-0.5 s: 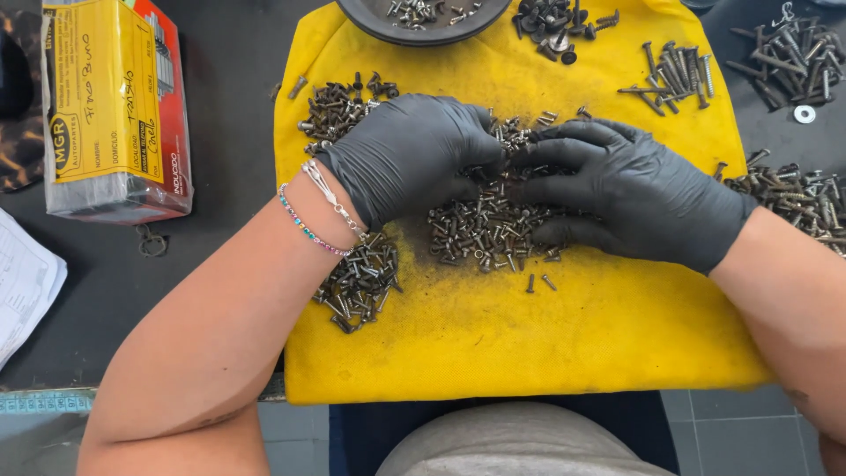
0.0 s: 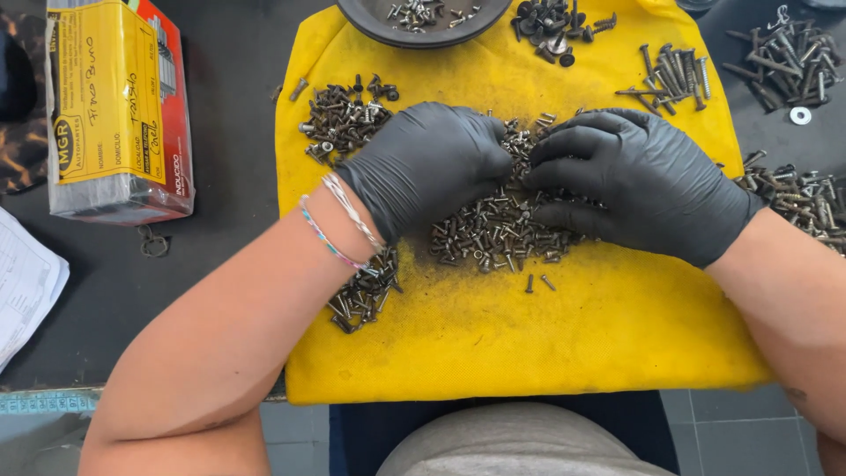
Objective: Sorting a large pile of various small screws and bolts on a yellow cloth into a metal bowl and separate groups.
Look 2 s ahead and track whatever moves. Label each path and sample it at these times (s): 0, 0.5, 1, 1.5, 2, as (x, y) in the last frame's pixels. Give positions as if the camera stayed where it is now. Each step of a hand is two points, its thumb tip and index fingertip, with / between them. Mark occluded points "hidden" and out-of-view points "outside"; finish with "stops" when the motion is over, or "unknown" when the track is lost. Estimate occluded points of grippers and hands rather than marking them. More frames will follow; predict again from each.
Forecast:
small metal screw: hidden hidden (512, 169) (510, 124) hidden
left hand: (490, 179)/(489, 176) (496, 137)/(498, 159) (464, 178)/(489, 180) (490, 152)/(494, 147) (475, 108)/(504, 78)
right hand: (535, 217)/(525, 182) (547, 173)/(550, 143) (591, 116)/(583, 102) (594, 119)/(585, 109) (585, 127)/(578, 117)

